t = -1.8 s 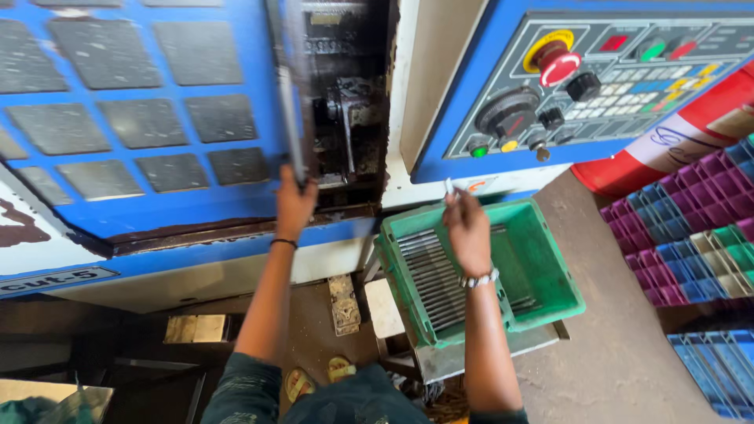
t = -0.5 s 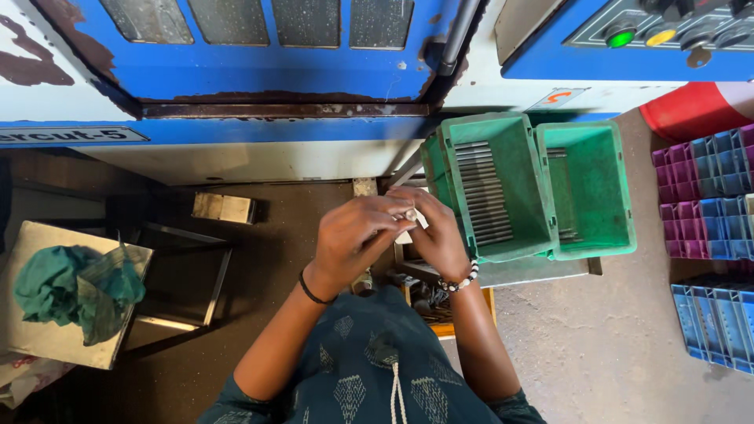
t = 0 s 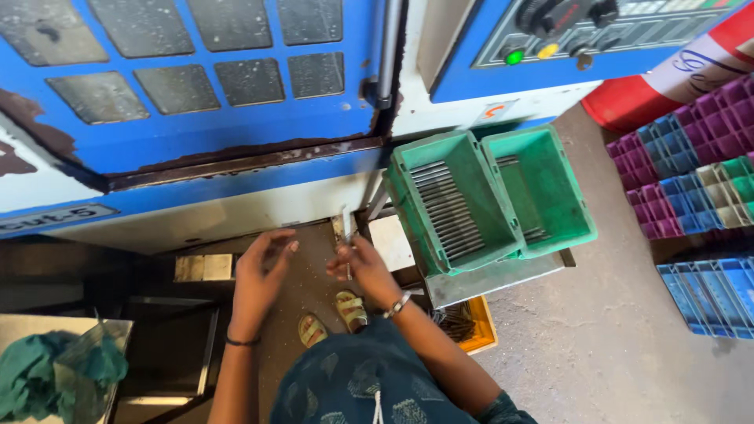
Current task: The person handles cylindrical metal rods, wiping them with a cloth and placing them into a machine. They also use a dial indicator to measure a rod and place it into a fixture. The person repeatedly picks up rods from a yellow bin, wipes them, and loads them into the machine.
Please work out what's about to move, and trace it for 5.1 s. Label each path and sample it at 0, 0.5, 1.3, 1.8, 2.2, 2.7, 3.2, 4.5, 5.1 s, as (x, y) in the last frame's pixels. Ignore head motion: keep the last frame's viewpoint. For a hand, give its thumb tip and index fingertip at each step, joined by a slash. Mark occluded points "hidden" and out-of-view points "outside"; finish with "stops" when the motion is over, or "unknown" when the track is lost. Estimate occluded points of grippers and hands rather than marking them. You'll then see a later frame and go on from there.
shiny machined metal rod: (348, 241) (333, 281) (328, 272) (352, 244) (350, 242) (342, 249) (335, 271) (310, 332) (307, 332)
left hand: (295, 251)/(292, 236) (325, 285)/(332, 277) (317, 272)/(328, 264) (318, 249)/(344, 249) (281, 257)/(338, 268) (343, 253)/(348, 238) (327, 273)/(342, 273) (301, 340)/(318, 333) (302, 333)/(315, 327)
right hand: (347, 252)/(342, 256) (339, 289)/(330, 273) (338, 280)/(333, 265) (357, 254)/(349, 238) (354, 252)/(349, 234) (346, 260)/(341, 245) (344, 275)/(332, 259) (304, 328)/(294, 308) (297, 330)/(296, 308)

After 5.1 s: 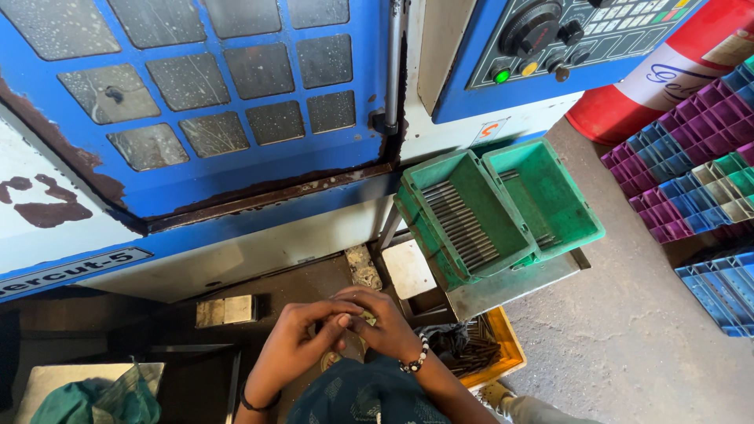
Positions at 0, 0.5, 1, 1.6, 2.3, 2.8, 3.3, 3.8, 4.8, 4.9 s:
shiny machined metal rod: (350, 320) (347, 314) (359, 316) (363, 312) (373, 300) (379, 294) (395, 259) (407, 229) (433, 218) (434, 218)
left hand: (346, 319)/(357, 314) (354, 323)/(361, 308) (363, 321)/(372, 306) (368, 320)/(376, 303) (381, 310)/(385, 291) (385, 302)/(389, 285) (404, 262)/(409, 239) (419, 226)/(415, 214) (438, 210)/(442, 192) (440, 214)/(444, 193)
right hand: (340, 321)/(335, 301) (346, 317)/(337, 296) (356, 313)/(345, 298) (362, 316)/(351, 299) (372, 304)/(358, 293) (383, 299)/(369, 288) (397, 264)/(382, 257) (407, 252)/(400, 237) (428, 238)/(414, 226) (428, 235)/(415, 229)

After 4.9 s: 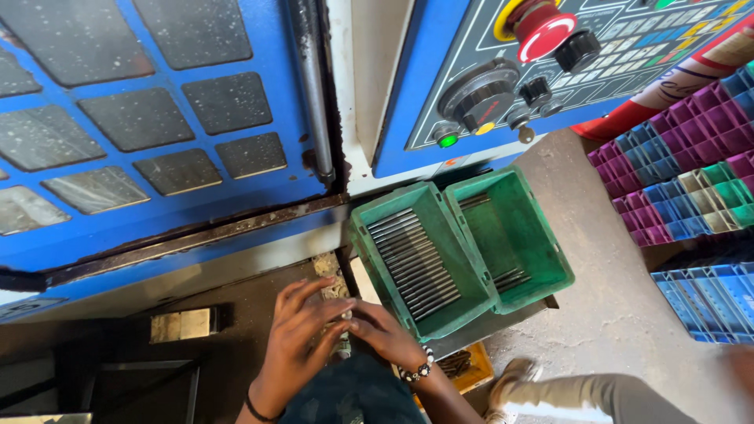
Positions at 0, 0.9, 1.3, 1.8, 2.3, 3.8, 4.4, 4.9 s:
shiny machined metal rod: (348, 316) (290, 418) outside outside outside outside outside outside
left hand: (345, 326)/(348, 303) outside outside outside outside outside outside outside
right hand: (345, 326)/(334, 312) (301, 409)/(286, 393) outside outside outside outside outside outside

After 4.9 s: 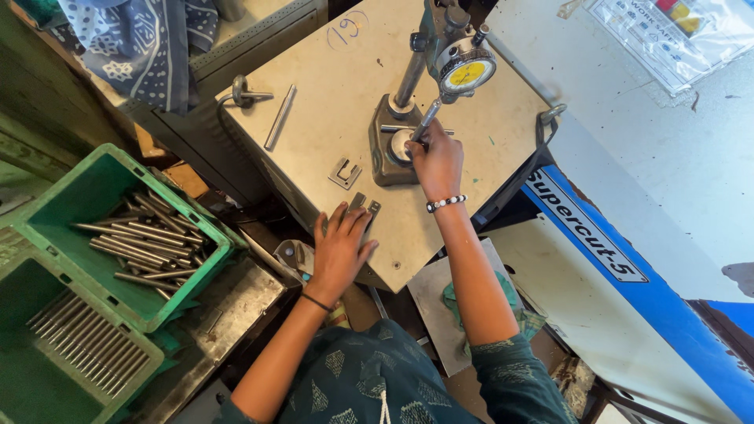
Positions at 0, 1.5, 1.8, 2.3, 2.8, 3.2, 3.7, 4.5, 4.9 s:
shiny machined metal rod: (424, 125) (549, 346) (553, 373) outside outside outside outside outside outside
flat dark metal snap gauge: (364, 210) (464, 315) (401, 210) (458, 258) hidden hidden hidden hidden hidden
left hand: (374, 242)/(366, 215) (435, 312)/(455, 296) (388, 210)/(402, 198) (511, 385)/(523, 374) outside outside outside outside outside
right hand: (410, 144)/(421, 134) (552, 348)/(528, 350) (546, 390)/(536, 371) outside outside outside outside outside outside

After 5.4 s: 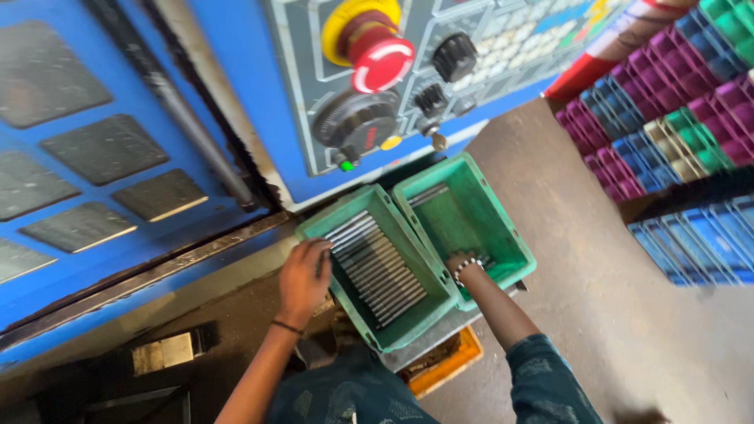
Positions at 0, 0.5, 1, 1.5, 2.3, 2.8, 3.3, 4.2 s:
dull steel rod: hidden hidden (460, 249) (157, 250) (198, 252) (204, 258) stops
left hand: (325, 256)/(328, 244) (255, 187)/(200, 161) (270, 188)/(225, 149) (268, 198)/(224, 157) (259, 200)/(220, 169) (256, 197)/(211, 166) (263, 193)/(213, 159) (260, 199)/(213, 163)
right hand: (449, 272)/(445, 268) (452, 278)/(450, 274) (453, 249)/(450, 241) (159, 223)/(159, 230) (188, 232)/(191, 235) (193, 242)/(193, 243) (197, 246)/(196, 246) (196, 240)/(194, 240)

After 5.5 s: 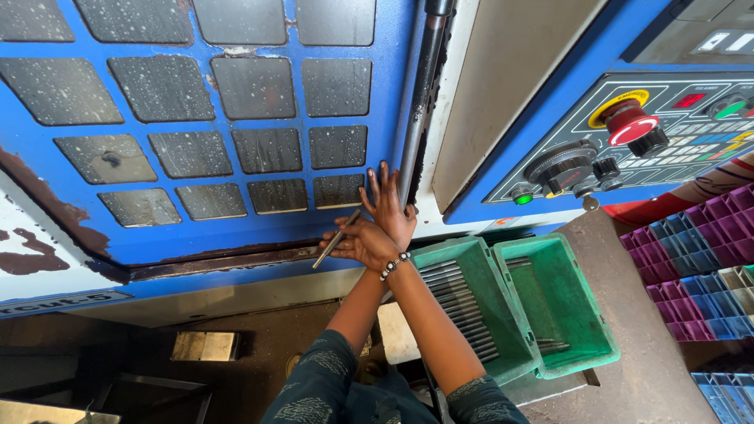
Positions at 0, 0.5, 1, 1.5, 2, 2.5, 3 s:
right hand: (343, 222)/(337, 220) (342, 220)/(335, 211) (344, 222)/(336, 211) (334, 227)/(327, 214) (332, 229)/(323, 213) (332, 228)/(322, 221) (331, 226)/(324, 226)

